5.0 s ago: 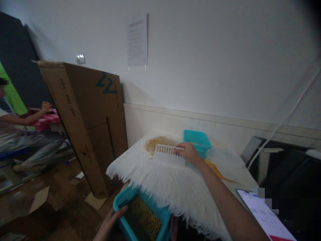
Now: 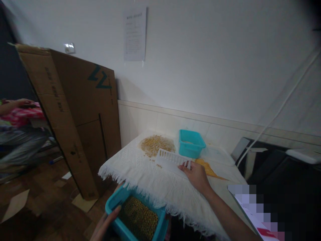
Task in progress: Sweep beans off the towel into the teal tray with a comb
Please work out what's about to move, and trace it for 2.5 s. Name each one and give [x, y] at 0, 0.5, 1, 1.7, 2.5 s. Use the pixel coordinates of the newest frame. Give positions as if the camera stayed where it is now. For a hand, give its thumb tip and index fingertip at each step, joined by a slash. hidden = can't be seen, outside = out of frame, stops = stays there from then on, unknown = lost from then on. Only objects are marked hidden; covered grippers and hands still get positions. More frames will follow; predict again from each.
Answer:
white plastic comb: [173, 162] [174, 160] [172, 160] [171, 162] [172, 171]
right hand: [179, 164]/[183, 171] [180, 162]/[184, 170] [178, 162]/[182, 169] [176, 161]/[183, 171] [176, 174]/[183, 186]

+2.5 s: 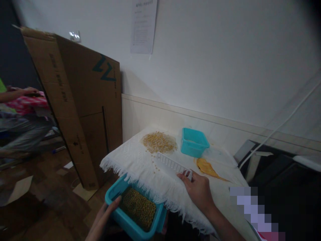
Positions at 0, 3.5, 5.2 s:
white plastic comb: [174, 168] [166, 155] [162, 149]
right hand: [178, 171]/[184, 184] [172, 159]/[174, 165] [168, 152]/[170, 156]

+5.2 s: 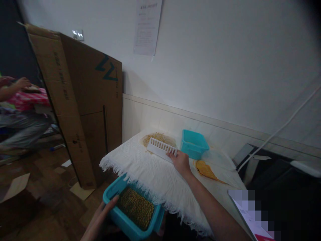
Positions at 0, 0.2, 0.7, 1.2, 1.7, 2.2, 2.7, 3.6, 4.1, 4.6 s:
white plastic comb: [161, 149] [162, 149] [159, 151] [160, 152] [164, 153] [162, 154] [154, 164] [156, 149] stops
right hand: [167, 152]/[170, 157] [167, 152]/[169, 156] [165, 154]/[167, 158] [165, 155]/[168, 160] [170, 156]/[172, 159] [167, 157]/[171, 160] [161, 165]/[165, 169] [159, 151]/[163, 155] [158, 151]/[160, 153] [156, 150]/[159, 152]

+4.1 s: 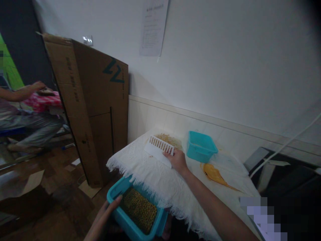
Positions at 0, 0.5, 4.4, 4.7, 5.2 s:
white plastic comb: [160, 150] [159, 150] [173, 158] [168, 162] [162, 170]
right hand: [163, 152]/[166, 155] [162, 152]/[164, 154] [178, 162]/[179, 164] [173, 165]/[173, 168] [167, 174]/[168, 179]

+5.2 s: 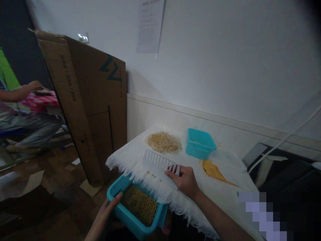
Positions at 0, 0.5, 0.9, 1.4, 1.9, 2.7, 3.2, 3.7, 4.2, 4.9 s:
white plastic comb: [161, 167] [170, 153] [174, 152] [173, 152] [172, 153] [167, 155] [166, 153] [164, 154] [163, 154] [154, 172]
right hand: [165, 171]/[167, 177] [176, 157]/[176, 158] [180, 154]/[180, 156] [180, 155]/[180, 157] [178, 156]/[179, 159] [173, 158]/[174, 161] [171, 157]/[171, 158] [168, 158]/[169, 160] [168, 157]/[168, 160] [161, 173]/[162, 175]

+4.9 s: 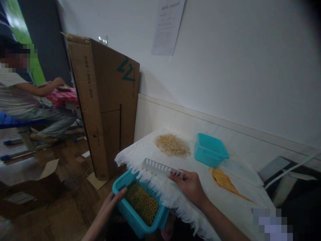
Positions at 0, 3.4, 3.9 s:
white plastic comb: [162, 173] [173, 149] [172, 151]
right hand: [169, 175]/[169, 177] [180, 152]/[181, 158] [179, 154]/[180, 158]

